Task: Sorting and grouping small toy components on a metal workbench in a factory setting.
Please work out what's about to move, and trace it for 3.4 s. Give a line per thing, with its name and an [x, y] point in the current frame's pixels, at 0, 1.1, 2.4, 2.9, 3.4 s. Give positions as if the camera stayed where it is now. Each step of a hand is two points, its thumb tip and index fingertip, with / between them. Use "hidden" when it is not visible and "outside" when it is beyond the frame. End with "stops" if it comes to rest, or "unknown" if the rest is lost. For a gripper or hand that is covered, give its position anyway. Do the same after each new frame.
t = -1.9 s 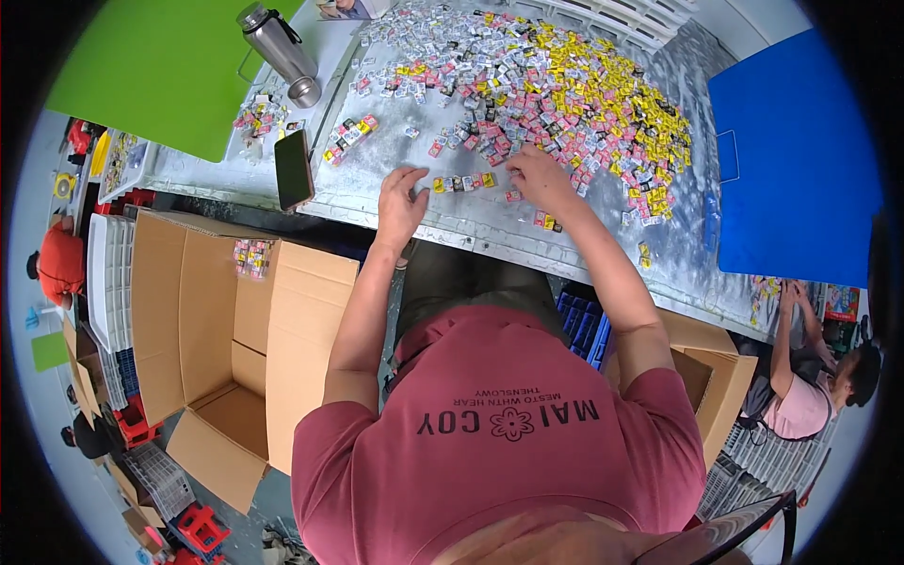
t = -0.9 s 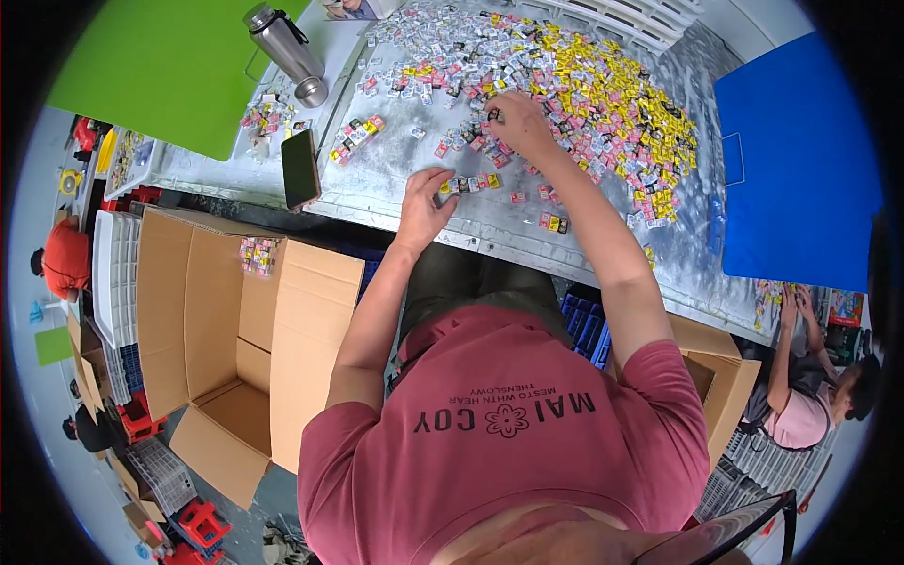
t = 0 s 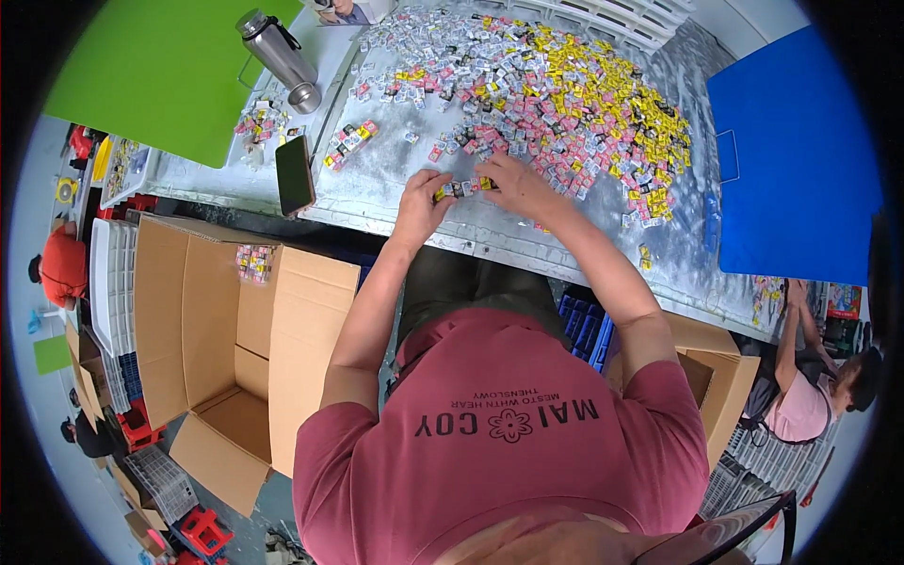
long row of multicolored toy tiles: [463, 186] [538, 230] [543, 233] [551, 234] [560, 235]
left hand: [452, 198]/[450, 178] [524, 238]/[527, 220] [517, 235]/[517, 226] [530, 269]/[544, 231] [533, 274]/[545, 231]
right hand: [487, 192]/[478, 174] [545, 242]/[546, 224] [566, 245]/[565, 235] [565, 254]/[563, 245] [567, 264]/[573, 243]

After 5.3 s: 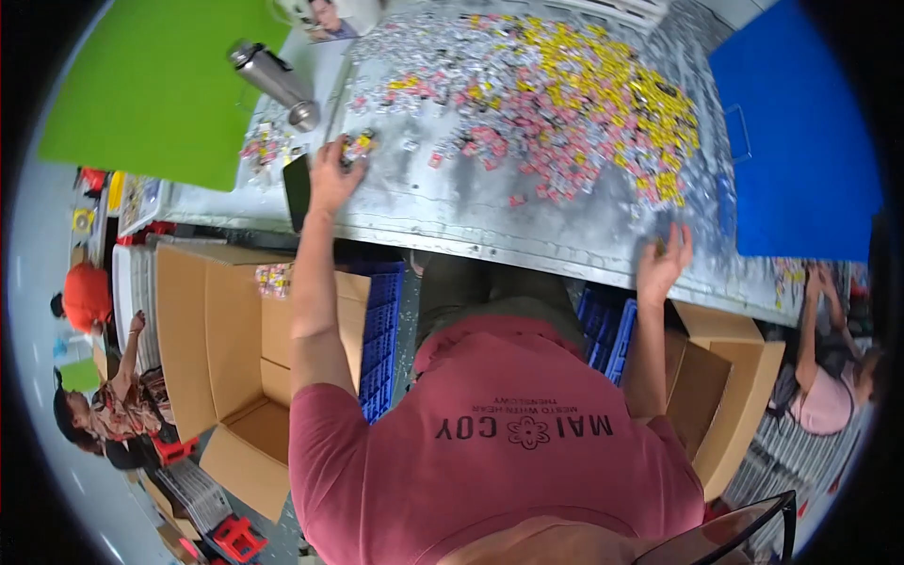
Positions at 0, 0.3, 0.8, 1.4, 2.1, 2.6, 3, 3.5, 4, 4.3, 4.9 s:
left hand: [361, 162]/[342, 134] [458, 193]/[460, 157] [502, 211]/[515, 193] [518, 212]/[523, 195] [543, 230]/[548, 215] [543, 226]/[545, 211] [544, 226]/[545, 211] [525, 218]/[527, 202] [503, 210]/[503, 198] [509, 215]/[512, 198] [560, 273]/[560, 248]
right hand: [654, 244]/[672, 223] [613, 249]/[617, 234] [619, 186]/[627, 177] [578, 124]/[578, 110] [576, 142]/[563, 128] [579, 147]/[573, 132] [577, 150]/[574, 133] [582, 166]/[588, 158] [571, 175]/[576, 168] [556, 215]/[555, 205] [589, 223]/[592, 211]

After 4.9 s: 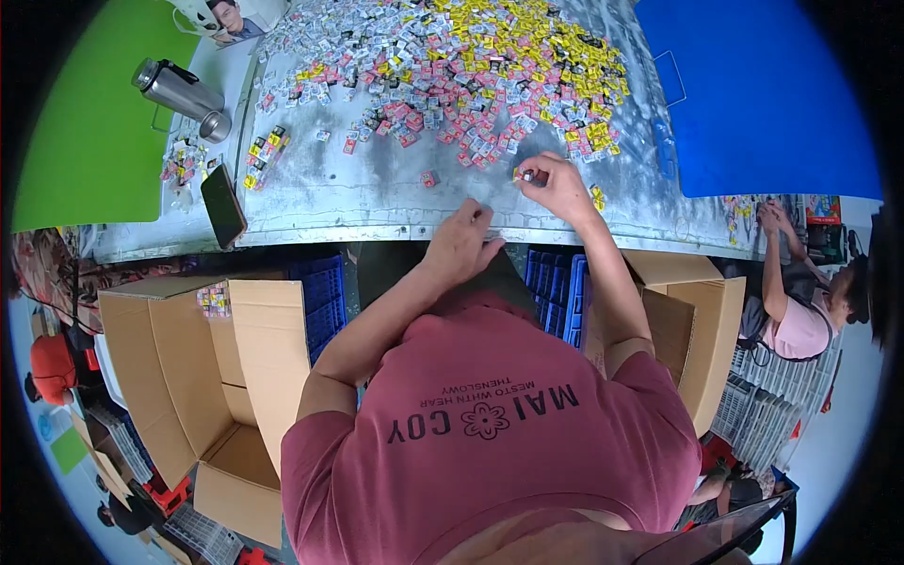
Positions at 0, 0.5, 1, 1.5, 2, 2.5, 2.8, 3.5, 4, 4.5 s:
left hand: [497, 240]/[492, 214] [477, 244]/[492, 224] [487, 231]/[488, 219] [469, 213]/[465, 190] [463, 213]/[465, 190] [468, 215]/[467, 197] [469, 213]/[468, 195] [459, 211]/[456, 195] [403, 187]/[404, 173] [382, 189]/[379, 171]
right hand: [520, 184]/[522, 172] [486, 187]/[485, 173] [486, 190]/[484, 175] [490, 198]/[482, 181] [487, 209]/[478, 192] [488, 215]/[482, 197] [488, 211]/[482, 198] [486, 212]/[486, 203] [406, 143]/[393, 128] [421, 169]/[400, 148]

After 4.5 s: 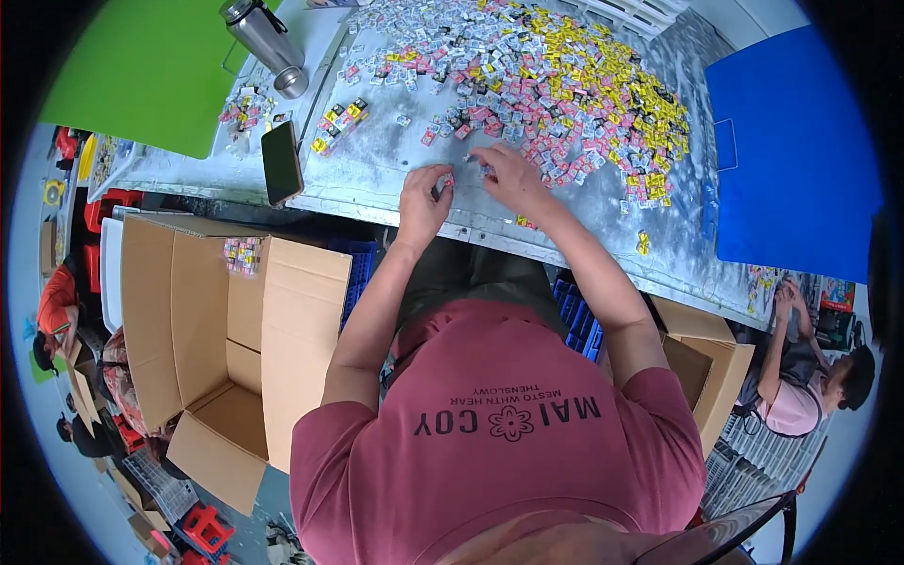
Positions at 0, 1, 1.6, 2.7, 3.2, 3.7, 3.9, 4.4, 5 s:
black toy tile: hidden hidden hidden [480, 167] [465, 181] [466, 180] [464, 182] [465, 182] [457, 184]
right hand: [488, 177]/[473, 152] [485, 177]/[476, 153] [478, 105]/[473, 89] [478, 168]/[471, 158] [484, 184]/[480, 171] [481, 189]/[481, 178] [486, 187]/[486, 180] [496, 110]/[496, 101] [491, 115]/[481, 100]

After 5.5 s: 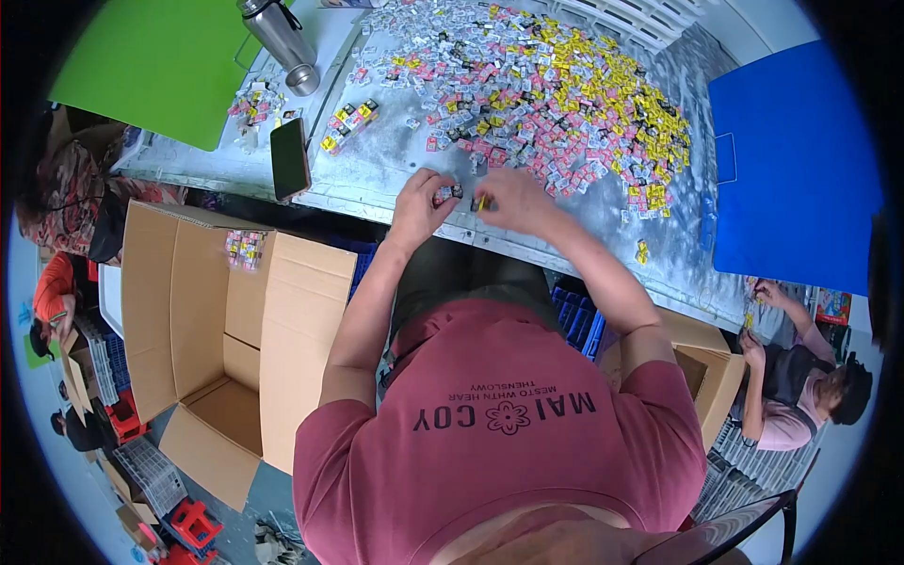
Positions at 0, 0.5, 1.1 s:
yellow toy tile: [482, 203] [482, 193] [465, 193]
right hand: [483, 206]/[484, 191] [484, 203]/[481, 186] [472, 190]/[471, 176]

